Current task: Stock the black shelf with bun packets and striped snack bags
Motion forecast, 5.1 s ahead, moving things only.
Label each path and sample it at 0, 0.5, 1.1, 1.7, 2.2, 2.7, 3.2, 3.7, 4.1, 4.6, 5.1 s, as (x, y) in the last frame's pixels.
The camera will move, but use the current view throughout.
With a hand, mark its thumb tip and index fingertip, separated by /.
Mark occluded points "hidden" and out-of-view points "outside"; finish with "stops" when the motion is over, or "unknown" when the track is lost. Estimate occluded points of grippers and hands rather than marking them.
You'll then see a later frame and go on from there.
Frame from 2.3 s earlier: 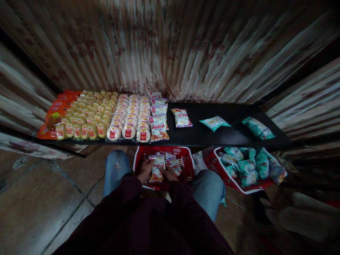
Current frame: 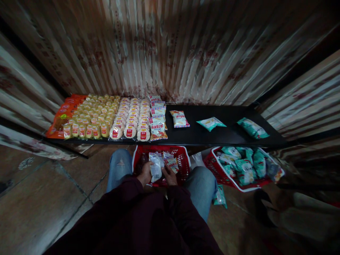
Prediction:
striped snack bag: (156, 166) (157, 166) (156, 165) (161, 162) (164, 163) (165, 162) (172, 157) (171, 158) (170, 163) (170, 164) (176, 160)
right hand: (162, 168)/(161, 163) (162, 168)/(164, 161) (162, 167)/(162, 164) (162, 168)/(162, 162) (166, 165)/(164, 164) (167, 164)/(165, 163) (175, 157)/(173, 154) (174, 160)/(172, 157) (173, 164)/(171, 161) (173, 165)/(171, 162) (180, 161)/(176, 159)

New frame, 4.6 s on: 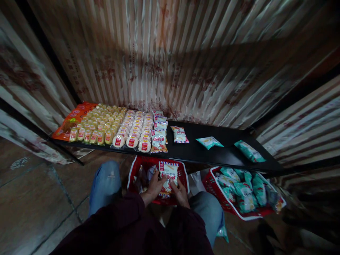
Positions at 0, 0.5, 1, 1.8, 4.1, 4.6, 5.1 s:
striped snack bag: (168, 178) (174, 175) (178, 172) (178, 171) (184, 171) (175, 163) (181, 160)
left hand: (168, 176)/(165, 173) (174, 171)/(171, 172) (177, 167)/(174, 168) (178, 165)/(175, 165) unknown
right hand: (171, 179)/(169, 176) (178, 176)/(173, 174) (180, 173)/(177, 172) (182, 170)/(177, 170) (188, 173)/(182, 171) (179, 161)/(175, 159) (183, 158)/(179, 158)

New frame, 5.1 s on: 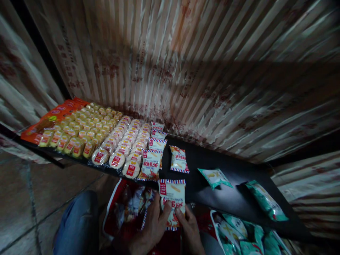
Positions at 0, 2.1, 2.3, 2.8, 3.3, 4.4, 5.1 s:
striped snack bag: (172, 203) (179, 178) (179, 172) (179, 166) (179, 171) (179, 176) (178, 183)
left hand: (168, 201)/(164, 192) (174, 170)/(174, 172) (174, 162)/(174, 166) (176, 158)/(176, 160) unknown
right hand: (175, 207)/(170, 198) (181, 174)/(177, 169) (181, 167)/(177, 164) (181, 161)/(177, 162) (183, 166)/(177, 167) (181, 164)/(179, 167) (187, 164)/(188, 173)

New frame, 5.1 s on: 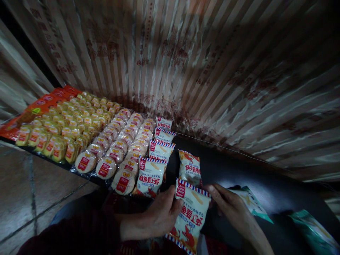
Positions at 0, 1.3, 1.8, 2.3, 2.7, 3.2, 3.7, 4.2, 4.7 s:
striped snack bag: (189, 215) (185, 221) (179, 220) (186, 203) (184, 203) (185, 203) (183, 196) (181, 196) (180, 194)
striped snack bag: (190, 169) (190, 169) (195, 172) (214, 182) (218, 184) stops
left hand: (182, 200)/(184, 198) (180, 206)/(183, 200) (175, 206)/(177, 198) (181, 195)/(175, 174) (182, 195)/(175, 174) (185, 220)/(185, 186) (182, 214)/(189, 199) (156, 230)/(168, 224) (96, 162)/(104, 156)
right hand: (204, 186)/(204, 197) (196, 178)/(195, 169) (192, 179)/(193, 172) (211, 187)/(210, 183) (188, 185)/(187, 174) (187, 182)/(187, 173) (186, 179)/(186, 170) (181, 174)/(180, 166) (104, 205)/(101, 187)

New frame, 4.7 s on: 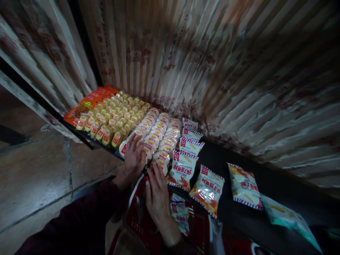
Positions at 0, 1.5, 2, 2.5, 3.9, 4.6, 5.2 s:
left hand: (142, 149)/(148, 145) (188, 190)/(194, 172) (189, 185)/(195, 171) (188, 182)/(197, 167) (189, 185)/(197, 168) (189, 186)/(198, 170) (187, 178)/(197, 166)
right hand: (149, 183)/(148, 168) (218, 166)/(216, 158) unknown

